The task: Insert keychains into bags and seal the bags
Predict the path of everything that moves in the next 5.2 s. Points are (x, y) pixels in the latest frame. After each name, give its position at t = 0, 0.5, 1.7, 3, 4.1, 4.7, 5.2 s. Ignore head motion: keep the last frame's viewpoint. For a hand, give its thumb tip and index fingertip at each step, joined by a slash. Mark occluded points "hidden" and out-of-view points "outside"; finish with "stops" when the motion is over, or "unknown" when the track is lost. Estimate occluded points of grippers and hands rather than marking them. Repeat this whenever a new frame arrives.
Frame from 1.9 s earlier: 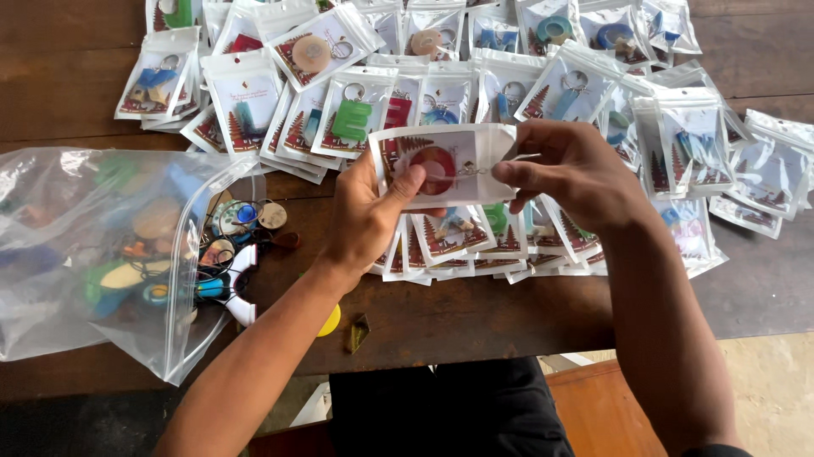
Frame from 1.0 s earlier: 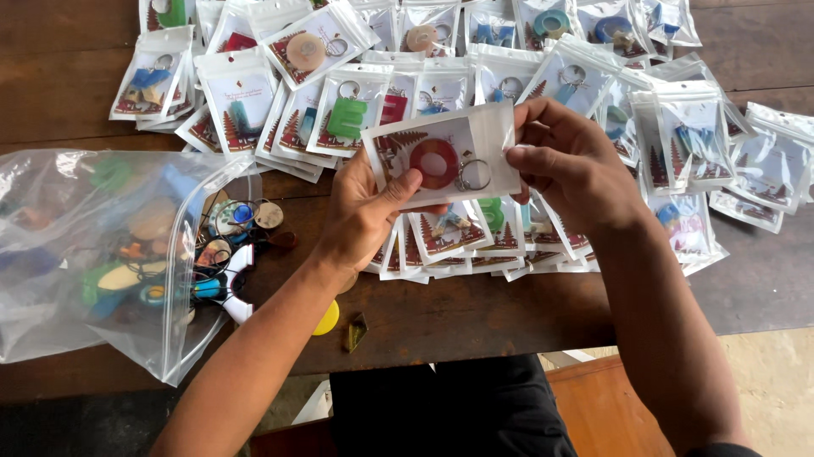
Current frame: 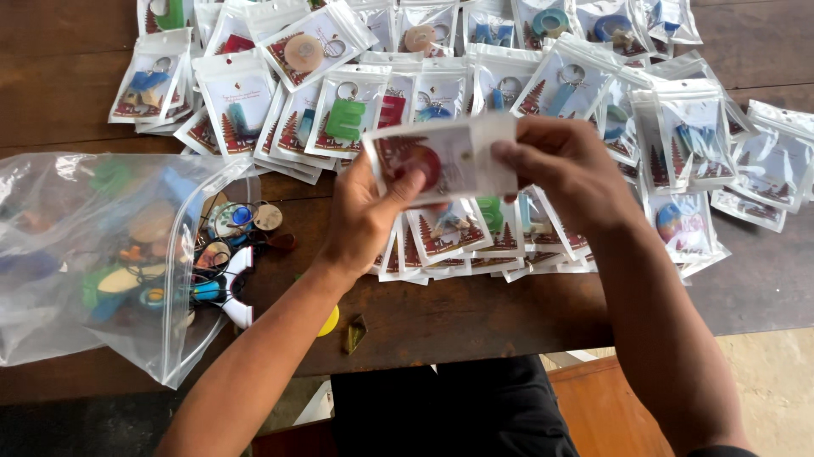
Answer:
white zip pouch with printed card: (441, 160) (463, 200) (421, 204) (681, 18) stops
red letter O keychain: (418, 168) (451, 223) (422, 230) (681, 35) stops
white zip pouch with printed card: (772, 155) (772, 155) (772, 155) (772, 155) hidden (436, 182) (444, 101)
left hand: (431, 178)/(432, 160) (438, 198)/(445, 197) (391, 171)/(401, 190) (397, 166)/(423, 176) (388, 164)/(417, 174) (423, 192)/(439, 203) (391, 175)/(399, 161)
right hand: (499, 153)/(490, 161) (479, 161)/(475, 158) (419, 201)/(434, 198) (758, 92)/(785, 81) unknown

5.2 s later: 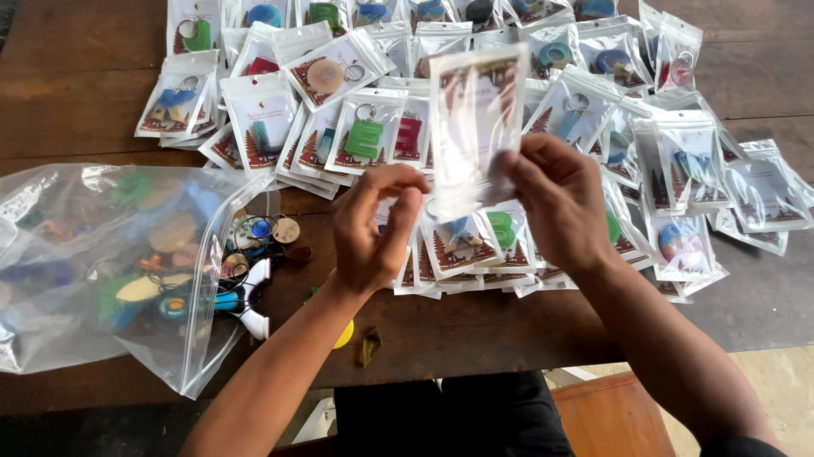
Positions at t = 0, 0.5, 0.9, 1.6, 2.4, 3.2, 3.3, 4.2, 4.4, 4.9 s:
white zip pouch with printed card: (476, 129) (458, 221) (459, 221) (433, 204) (415, 198) (397, 197) (399, 200) (409, 210) (410, 211) (416, 216)
large clear zip bag of charms: (125, 269) (125, 269) (125, 269) (125, 269) (125, 269) (125, 269) (108, 269) (100, 262) (96, 263) (92, 266)
tangled bunch of corded pendants: (243, 272) (243, 272) (243, 272) (243, 272) (243, 272) (243, 272) (235, 298) (239, 277) (240, 280) (253, 225)
left hand: (412, 194)/(418, 182) (484, 273)/(471, 180) (484, 273)/(461, 177) (471, 247)/(436, 169) (467, 221)/(444, 159) (454, 213)/(429, 152) (455, 216)/(430, 154) (462, 229)/(440, 162) (462, 228)/(440, 164) (466, 234)/(445, 172)
right hand: (493, 161)/(484, 155) (468, 207)/(461, 169) (483, 200)/(459, 180) (491, 198)/(465, 191) (504, 155)/(490, 142) (203, 247)/(206, 231) (185, 241)/(189, 227) (190, 247)/(175, 227) (209, 239)/(186, 222) (180, 304)/(179, 300)

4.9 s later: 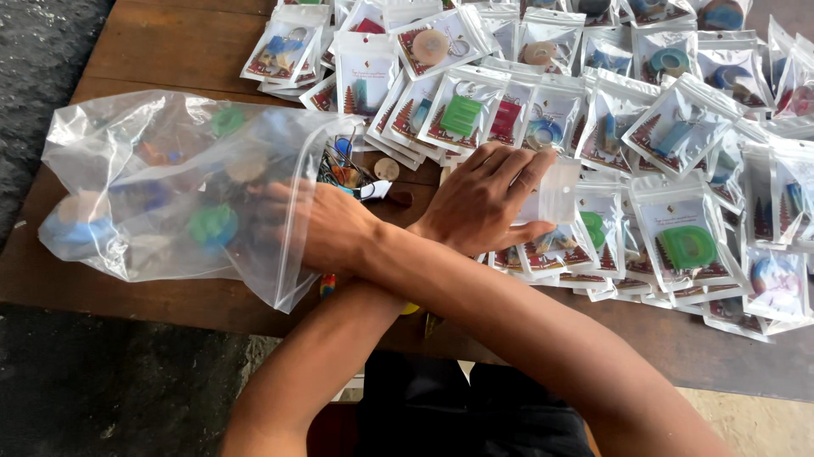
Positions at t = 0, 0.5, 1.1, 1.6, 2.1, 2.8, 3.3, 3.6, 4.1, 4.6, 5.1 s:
white zip pouch with printed card: (541, 190) (536, 188) (528, 177) (528, 166) (539, 175) (554, 199) (552, 195) (545, 196) (557, 185) (560, 177) (565, 180)
small dark round charm: hidden hidden hidden (623, 149) (593, 169) (538, 212) (529, 207) (531, 199) (532, 187) (533, 175) (531, 178)
large clear zip bag of charms: (184, 190) (187, 190) (189, 191) (217, 188) stops
left hand: (555, 224)/(553, 156) (551, 225)/(552, 152) (546, 213)/(543, 135) (554, 201)/(542, 122) (558, 212)/(552, 130) (573, 237)/(584, 161) (583, 241)/(582, 146) (566, 244)/(568, 159) (525, 143)/(515, 109) (531, 159)/(538, 150) (535, 161)/(549, 151)
right hand: (268, 240)/(267, 236) (242, 246)/(240, 233) (308, 248)/(297, 237) (624, 164)/(627, 135) (598, 178)/(600, 154) (561, 212)/(563, 172) (583, 211)/(584, 199) (585, 220)/(556, 213) (608, 213)/(563, 191) (601, 214)/(551, 196) (613, 224)/(552, 199)

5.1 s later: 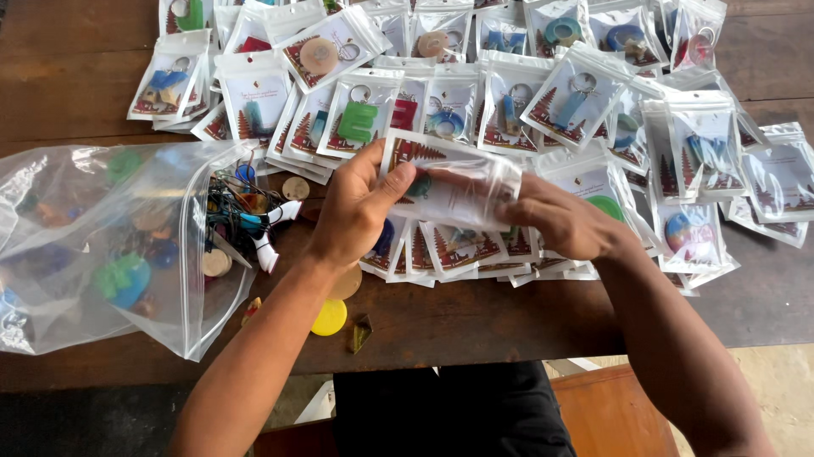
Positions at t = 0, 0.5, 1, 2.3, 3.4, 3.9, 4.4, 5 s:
white zip pouch with printed card: (449, 179) (447, 174) (461, 158) (450, 234) (446, 162) (452, 164) (456, 156) (763, 12)
small dark round charm: (416, 183) (412, 179) (440, 196) (451, 268) (440, 202) (446, 203) (454, 200) (759, 13)
left hand: (409, 167)/(428, 153) (411, 167)/(420, 143) (437, 204)/(426, 172) (425, 192)/(413, 235) (437, 198)/(439, 168) (431, 194)/(440, 171) (431, 197)/(441, 171) (405, 167)/(412, 154)
right hand: (498, 217)/(450, 197) (477, 228)/(435, 175) (492, 154)/(515, 118) (452, 191)/(471, 209) (451, 185)/(453, 173) (460, 182)/(456, 182) (462, 189)/(466, 177) (791, 8)/(790, 15)

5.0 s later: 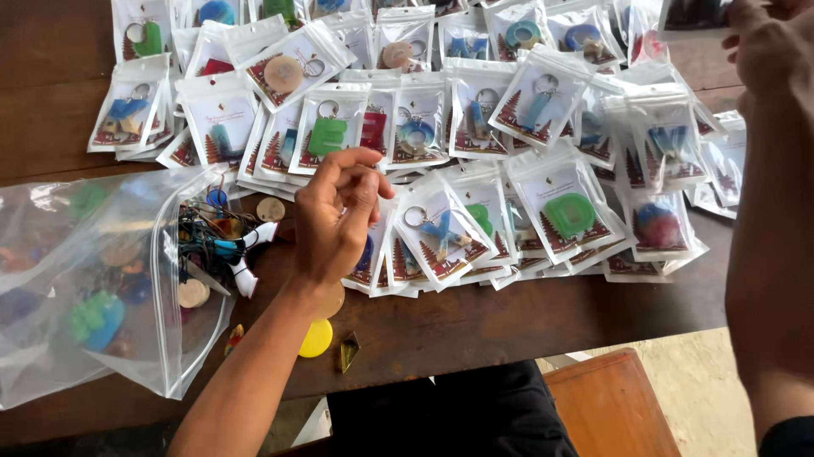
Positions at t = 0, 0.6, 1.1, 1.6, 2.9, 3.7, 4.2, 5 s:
white zip pouch with printed card: (697, 10) (649, 28) stops
small dark round charm: (694, 11) (639, 53) stops
white zip pouch with printed card: (725, 159) (725, 159) (754, 150) hidden (403, 181) (411, 219) (398, 215) (379, 222)
left hand: (375, 179)/(380, 166) (374, 179)/(379, 167) (383, 187)/(388, 176) (366, 194)/(415, 186) (439, 286)/(402, 252) (450, 277)/(421, 162) (447, 277)/(403, 169) (432, 220)/(404, 169)
right hand: outside/(730, 6) (730, 70)/(745, 58) (758, 144)/(782, 134) unknown

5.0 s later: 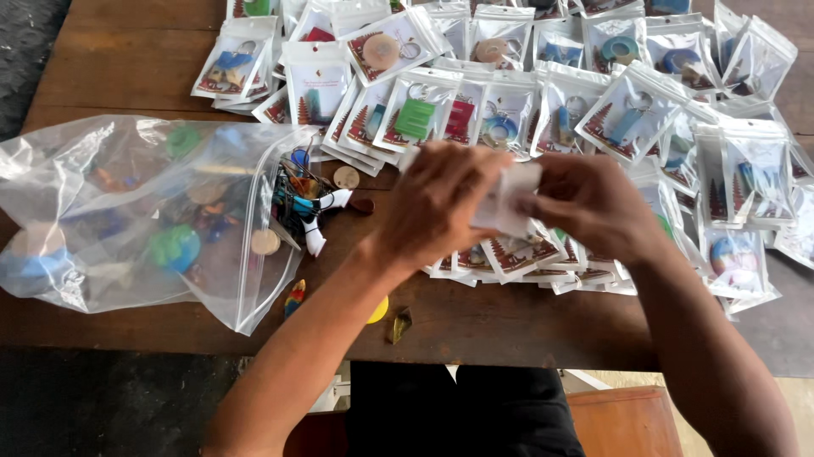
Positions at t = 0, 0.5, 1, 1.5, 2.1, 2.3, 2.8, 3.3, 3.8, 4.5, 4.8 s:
white zip pouch with printed card: (493, 197) (411, 121) (418, 126) (438, 142) (465, 170) (474, 185) (484, 199) (497, 209) (493, 186) (506, 156) (508, 170)
yellow round charm: (375, 307) (375, 307) (348, 290) (506, 166) (481, 174) (485, 189) (492, 206) (482, 217) (456, 192) (478, 163) (479, 174)
left hand: (512, 212)/(506, 155) (461, 162)/(405, 81) (464, 174)/(415, 88) (478, 183)/(440, 97) (498, 203)/(484, 129) (501, 217)/(505, 148) (508, 228)/(521, 156) (521, 242)/(533, 163) (509, 240)/(492, 126) (451, 147)/(452, 129) (456, 158)/(457, 144)
right hand: (530, 207)/(520, 195) (370, 339)/(355, 290) (354, 292)/(355, 284) (523, 164)/(521, 130) (500, 196)/(504, 182) (492, 217)/(498, 199) (512, 227)/(512, 223) (525, 226)/(514, 233) (531, 199)/(520, 215) (546, 161)/(533, 152) (520, 178)/(512, 173)

